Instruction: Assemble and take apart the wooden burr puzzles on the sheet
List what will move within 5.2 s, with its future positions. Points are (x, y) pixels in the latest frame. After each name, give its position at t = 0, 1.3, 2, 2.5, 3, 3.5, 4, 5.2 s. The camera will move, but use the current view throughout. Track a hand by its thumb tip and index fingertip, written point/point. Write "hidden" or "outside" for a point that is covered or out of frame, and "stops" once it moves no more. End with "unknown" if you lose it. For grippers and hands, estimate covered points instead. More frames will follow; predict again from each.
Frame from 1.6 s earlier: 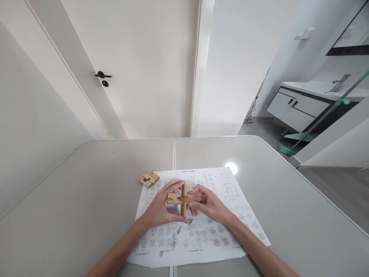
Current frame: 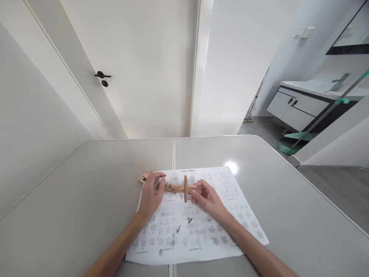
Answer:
flat brown wooden piece with closed slot: (186, 189) (191, 192) (192, 192) (193, 192) (191, 191) (195, 190) (197, 182) (191, 183)
flat brown notched piece with logo: (179, 189) (182, 191) (182, 191) (182, 190) (182, 189) (182, 188) (175, 189) (168, 201)
flat brown notched piece: (170, 190) (163, 183) (163, 183) (163, 183) (163, 183) (163, 183) hidden (169, 187)
left hand: (163, 178)/(165, 177) (178, 188)/(179, 195) (176, 187)/(177, 196) (176, 186)/(176, 196) (176, 186)/(177, 196) (177, 185)/(176, 196) (171, 182)/(170, 191) (168, 187)/(166, 185)
right hand: (192, 190)/(196, 192) (195, 195)/(190, 188) (196, 191)/(191, 187) (197, 191)/(190, 187) (196, 191)/(190, 187) (198, 188)/(193, 187) (200, 180)/(196, 180) (196, 187)/(193, 181)

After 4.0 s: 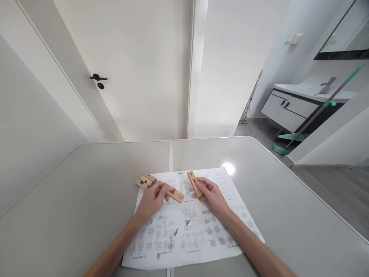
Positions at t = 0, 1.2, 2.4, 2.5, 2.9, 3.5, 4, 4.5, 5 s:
flat brown wooden piece with closed slot: (194, 185) (189, 185) (176, 198) (175, 198) (169, 195) (157, 191) stops
flat brown notched piece with logo: (172, 192) (165, 205) (170, 207) (164, 207) (141, 211) (135, 211) (151, 208) stops
flat brown notched piece: hidden (167, 191) hidden hidden hidden hidden (150, 199) stops
left hand: (168, 185)/(167, 195) (166, 190)/(163, 188) (178, 204)/(180, 194) (176, 201)/(181, 193) (176, 199)/(173, 194) (161, 186)/(162, 181) (139, 175)/(137, 174) (143, 183)/(142, 173) (149, 180)/(147, 170)
right hand: (197, 182)/(193, 182) (193, 190)/(190, 183) (188, 200)/(180, 191) (188, 199)/(181, 190) (190, 198)/(183, 189) stops

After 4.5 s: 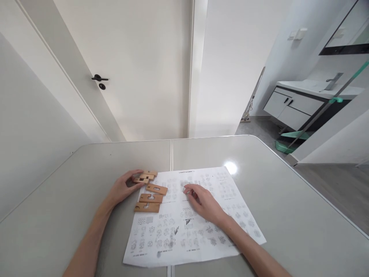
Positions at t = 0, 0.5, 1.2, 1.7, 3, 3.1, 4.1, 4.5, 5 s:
flat brown wooden piece with closed slot: (157, 189) (157, 189) (157, 189) (157, 189) (162, 189) (163, 190) (146, 186) stops
flat brown notched piece: (151, 198) (151, 198) (151, 198) (151, 198) (159, 196) (159, 198) (139, 195) (143, 195) (143, 195)
pale wooden bar with round neck: hidden hidden hidden hidden (174, 186) (175, 187) (178, 188) (176, 191) (181, 200)
pale notched wooden bar: (144, 178) (149, 176) (160, 170) (169, 170) (187, 197) (186, 198) (189, 193) (198, 181) (193, 187)
left hand: (144, 183)/(143, 172) (150, 180)/(148, 169) (161, 176)/(161, 168) (169, 176)/(167, 169) (170, 190)/(169, 183) (170, 196)/(168, 185) (174, 195)/(176, 187) (171, 191)/(176, 185) (175, 190)/(176, 202)
right hand: (190, 196)/(184, 191) (190, 196)/(184, 190) (191, 195)/(184, 190) (191, 195)/(185, 189) (183, 204)/(182, 183) (182, 207)/(180, 185) (193, 194)/(190, 192) (198, 182)/(197, 187) (200, 182)/(192, 185)

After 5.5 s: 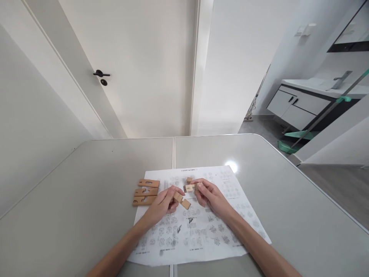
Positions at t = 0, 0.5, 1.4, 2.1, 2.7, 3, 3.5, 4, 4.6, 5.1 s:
pale wooden bar with round neck: (182, 200) (190, 209) stops
pale notched wooden bar: (190, 181) (190, 181) (192, 182) (191, 182) (183, 199) (189, 192) (190, 186) (185, 190) (184, 197) (184, 198)
pale notched wooden bar: (191, 188) (191, 188) (180, 191) (179, 192) (178, 189) (180, 190) (180, 185) (183, 194) (188, 205) (188, 205)
left hand: (176, 186)/(184, 198) (188, 201)/(188, 206) (176, 187)/(176, 197) (175, 186)/(177, 194) (178, 188)/(183, 192) (181, 194)/(185, 195) (179, 191)/(184, 183) (186, 201)/(183, 179) (184, 198)/(187, 195) (188, 209)/(188, 194)
right hand: (199, 183)/(192, 186) (194, 189)/(191, 191) (198, 184)/(196, 181) (196, 187)/(195, 180) (189, 202)/(186, 195) (190, 196)/(188, 190) (196, 186)/(192, 183) (190, 194)/(192, 193) (190, 195)/(193, 198) (190, 193)/(191, 196)

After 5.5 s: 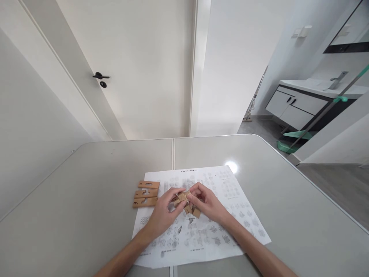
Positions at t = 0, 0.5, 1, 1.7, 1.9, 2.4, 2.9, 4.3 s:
pale wooden bar with round neck: (195, 212) (195, 212) (195, 212) (195, 188) (190, 190) (188, 195) (189, 197) (183, 198)
pale notched wooden bar: (182, 198) (182, 198) (179, 190) (175, 187) (177, 189) (179, 193) (179, 195) (180, 198)
pale notched wooden bar: (186, 205) (187, 205) (181, 195) (178, 191) (180, 194) (183, 199) stops
left hand: (185, 201)/(186, 191) (189, 211)/(186, 190) (185, 203)/(180, 184) (183, 199)/(175, 180) (184, 201)/(178, 182) (185, 206)/(184, 186) (187, 209)/(185, 188) (186, 207)/(183, 190)
right hand: (189, 195)/(189, 196) (191, 191)/(192, 196) (190, 193)/(190, 189) (193, 190)/(195, 191) (193, 193)/(193, 189) (191, 200)/(187, 193) (192, 202)/(185, 196) (185, 205)/(187, 196)

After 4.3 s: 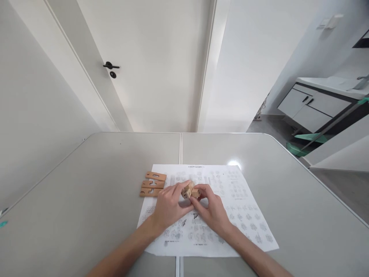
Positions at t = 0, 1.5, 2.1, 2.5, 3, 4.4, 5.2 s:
flat brown wooden piece with closed slot: (156, 176) (156, 176) (156, 174) (156, 175) (181, 177) stops
flat brown notched piece with logo: (151, 192) (151, 192) (152, 191) (153, 189) (176, 185) (189, 189) (187, 189)
flat brown notched piece: (153, 184) (153, 184) (153, 182) (154, 182) (191, 207) (215, 226) hidden
pale wooden bar with round neck: (191, 192) (231, 168) stops
pale notched wooden bar: (188, 191) (231, 168) stops
pale notched wooden bar: (192, 192) (231, 168) stops
left hand: (193, 200)/(191, 183) (187, 190)/(189, 190) (155, 194)/(156, 166) (151, 194)/(152, 174) (178, 187)/(176, 183) (190, 192)/(190, 190) (175, 177)/(182, 171)
right hand: (193, 199)/(194, 190) (223, 167)/(220, 172) (217, 171)/(217, 174) (216, 172)/(217, 175) (215, 172)/(216, 178) (225, 227)/(213, 212) (209, 199)/(202, 190)

